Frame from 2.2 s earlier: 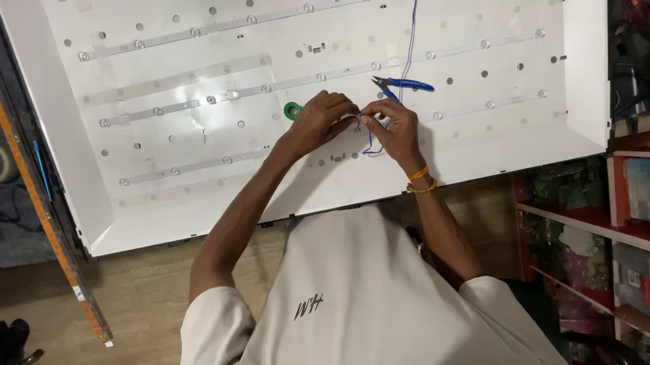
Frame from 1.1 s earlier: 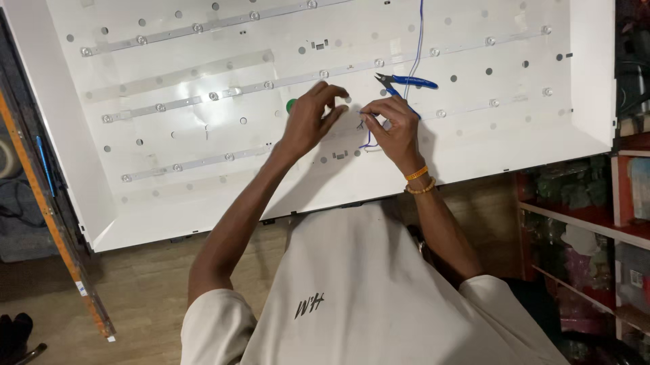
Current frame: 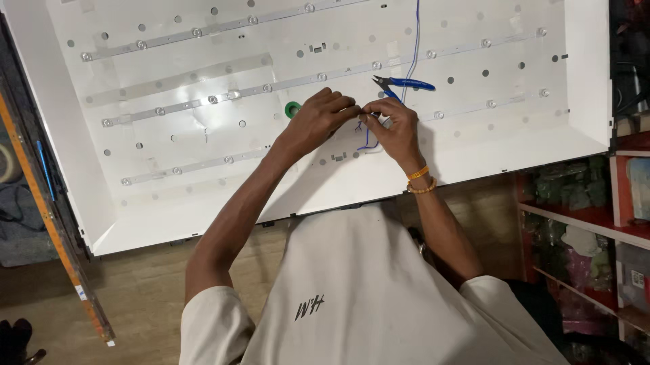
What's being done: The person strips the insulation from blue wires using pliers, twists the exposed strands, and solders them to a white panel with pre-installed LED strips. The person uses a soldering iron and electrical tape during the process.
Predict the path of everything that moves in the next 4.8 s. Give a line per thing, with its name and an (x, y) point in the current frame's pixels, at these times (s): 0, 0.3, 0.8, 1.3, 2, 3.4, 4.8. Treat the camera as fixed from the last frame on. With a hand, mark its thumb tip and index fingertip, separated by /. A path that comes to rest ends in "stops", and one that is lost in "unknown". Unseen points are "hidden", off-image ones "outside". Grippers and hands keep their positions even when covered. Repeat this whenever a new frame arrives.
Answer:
blue and white wire: (410, 73) (411, 73) (410, 72) (411, 72) (411, 72) (407, 88) (405, 88)
left hand: (350, 116)/(358, 108) (354, 117)/(352, 111) (350, 106)/(349, 104) (354, 121)/(354, 115) (342, 88)/(342, 101) (362, 102)/(366, 100) (361, 104)/(366, 107)
right hand: (363, 116)/(365, 109) (362, 117)/(364, 112) (363, 115)/(365, 111) (363, 116)/(365, 109) (362, 107)/(363, 105) (372, 100)/(371, 99) (376, 106)/(373, 98)

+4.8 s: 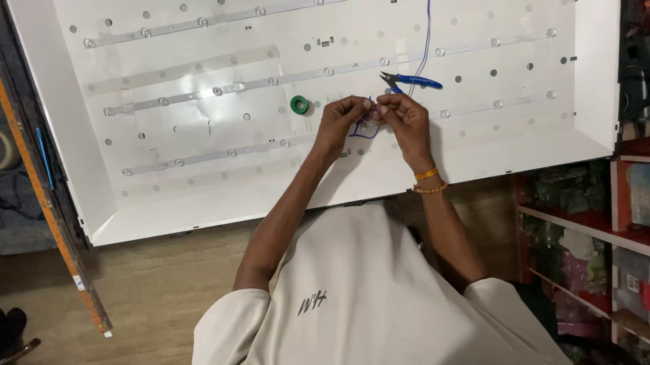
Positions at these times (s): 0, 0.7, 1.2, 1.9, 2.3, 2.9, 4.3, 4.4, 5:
blue and white wire: (412, 89) (413, 91) (414, 89) (414, 92) (414, 93) (396, 111) (420, 95) (416, 102) (404, 103)
left hand: (367, 105)/(373, 107) (373, 116)/(376, 117) (377, 120)/(379, 117) (378, 125)/(379, 126) (379, 121)/(379, 120) (371, 110)/(372, 112) (359, 112)/(356, 110) (362, 112)/(360, 110) (350, 109)/(347, 107)
right hand: (382, 107)/(380, 99) (383, 111)/(378, 105) (392, 109)/(385, 103) (390, 122)/(386, 117) (387, 115)/(387, 115) (410, 79)/(403, 77) (455, 80)/(463, 63) (552, 72)/(564, 62) outside

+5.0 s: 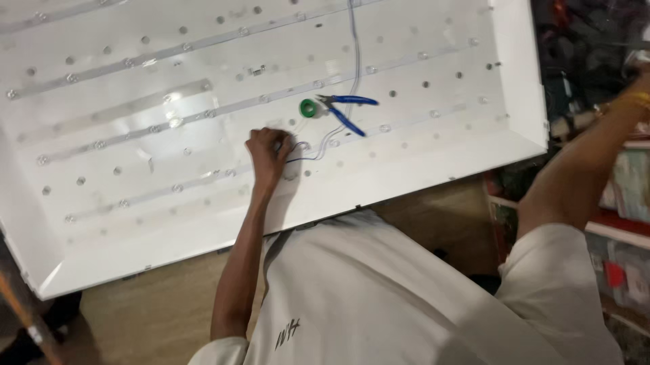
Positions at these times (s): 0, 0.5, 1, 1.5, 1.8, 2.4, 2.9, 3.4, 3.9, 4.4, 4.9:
grey soldering iron: hidden (439, 139) (345, 165) stops
right hand: outside (430, 124)/(436, 121) (328, 155)/(333, 144) (323, 154)/(323, 146) stops

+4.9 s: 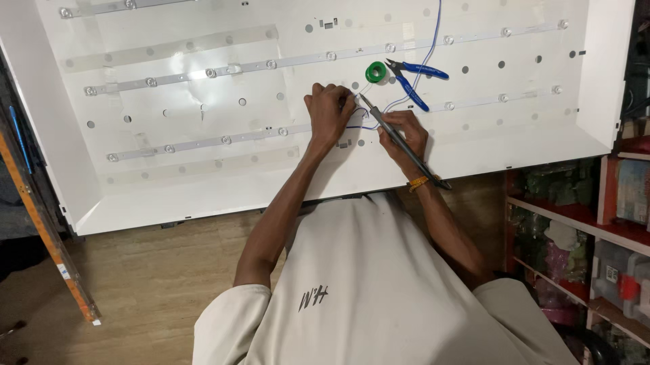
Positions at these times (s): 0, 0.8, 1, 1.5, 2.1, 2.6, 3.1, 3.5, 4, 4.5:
blue and white wire: (403, 99) (403, 99) (402, 99) (403, 98) (405, 98) (407, 96) (414, 83) stops
grey soldering iron: (399, 141) (403, 139) (404, 138) (407, 136) (410, 136) (401, 128) (399, 127) (390, 128) (396, 127) (396, 130)
left hand: (353, 98)/(350, 99) (353, 98)/(350, 98) (351, 98)/(349, 97) (351, 95)/(348, 93) (352, 96)/(349, 95) (356, 99)/(357, 97) (363, 107)/(362, 105) (359, 105)/(359, 101) (362, 106)/(362, 101) (363, 108)/(363, 104)
right hand: (381, 128)/(384, 117) (384, 126)/(388, 116) (388, 125)/(391, 115) (391, 123)/(395, 114) (394, 122)/(400, 112) (374, 115)/(386, 106) (373, 111)/(387, 103) (368, 113)/(379, 107) (374, 110)/(384, 101) (380, 113)/(388, 103)

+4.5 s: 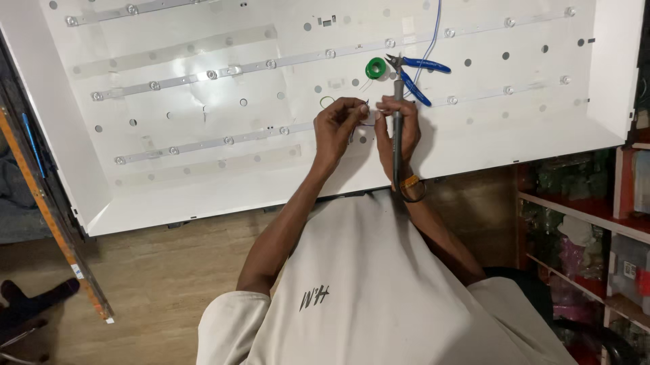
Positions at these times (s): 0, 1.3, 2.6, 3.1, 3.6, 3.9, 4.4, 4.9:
blue and white wire: (414, 83) (414, 91) (435, 87) (432, 90) (430, 88) (432, 87) (440, 74) (441, 73)
grey soldering iron: (397, 129) outside hidden hidden hidden hidden hidden hidden
left hand: (364, 108)/(364, 104) (349, 95)/(346, 96) (363, 103)/(367, 103) (354, 107)/(354, 107) (362, 113)/(365, 120) (363, 99)/(366, 103) (377, 91)/(382, 91) (377, 92)/(382, 89)
right hand: (381, 112)/(389, 102) outside (374, 107)/(372, 102) (377, 106)/(376, 100) (382, 101)/(383, 98) (389, 95)/(390, 92) stops

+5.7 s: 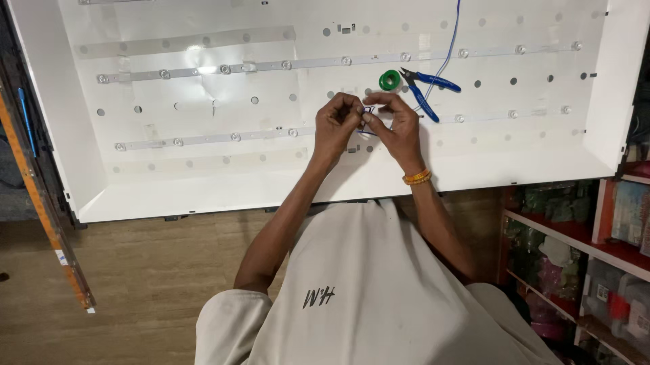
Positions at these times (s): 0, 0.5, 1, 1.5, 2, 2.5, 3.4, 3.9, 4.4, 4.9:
left hand: (361, 110)/(361, 110) (358, 110)/(360, 107) (353, 120)/(364, 107) (353, 117)/(348, 126) (352, 124)/(359, 109) (359, 128)/(359, 118) (357, 128)/(362, 115) (358, 116)/(356, 128) (357, 114)/(357, 104) (360, 118)/(363, 108)
right hand: (366, 118)/(374, 98) (368, 112)/(370, 108) (368, 116)/(368, 112) (363, 125)/(362, 119) (368, 120)/(368, 115) (368, 122)/(367, 116) (369, 122)/(369, 116) (368, 122)/(369, 118) (371, 116)/(373, 110) (372, 113)/(372, 107)

